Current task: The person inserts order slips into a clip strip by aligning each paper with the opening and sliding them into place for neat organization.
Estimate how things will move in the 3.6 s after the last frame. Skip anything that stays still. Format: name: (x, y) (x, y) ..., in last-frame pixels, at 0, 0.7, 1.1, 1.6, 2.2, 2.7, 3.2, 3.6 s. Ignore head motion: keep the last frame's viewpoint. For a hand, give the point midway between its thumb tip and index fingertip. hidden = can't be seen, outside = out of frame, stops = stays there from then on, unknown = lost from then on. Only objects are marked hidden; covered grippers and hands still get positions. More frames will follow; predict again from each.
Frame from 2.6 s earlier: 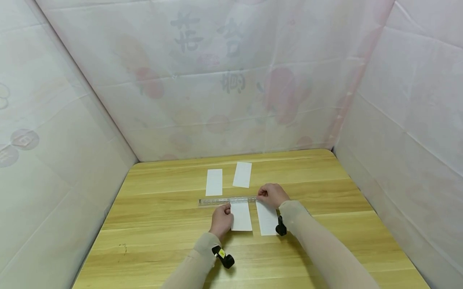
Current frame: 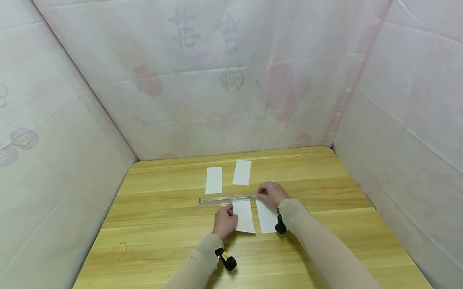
left hand: (240, 210) (243, 211) (242, 210) (242, 214) (243, 214) (243, 215) (245, 215) (251, 209)

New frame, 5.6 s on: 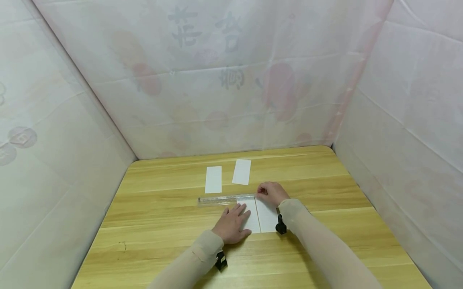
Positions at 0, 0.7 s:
left hand: (258, 222) (230, 193)

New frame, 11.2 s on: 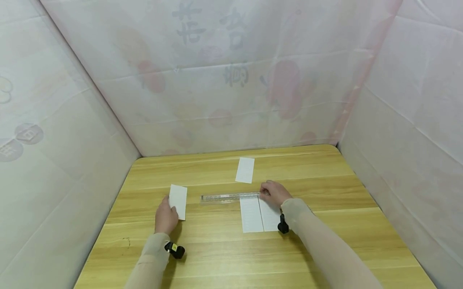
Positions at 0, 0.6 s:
white paper order slip: (177, 202) (186, 209)
left hand: (175, 202) (181, 209)

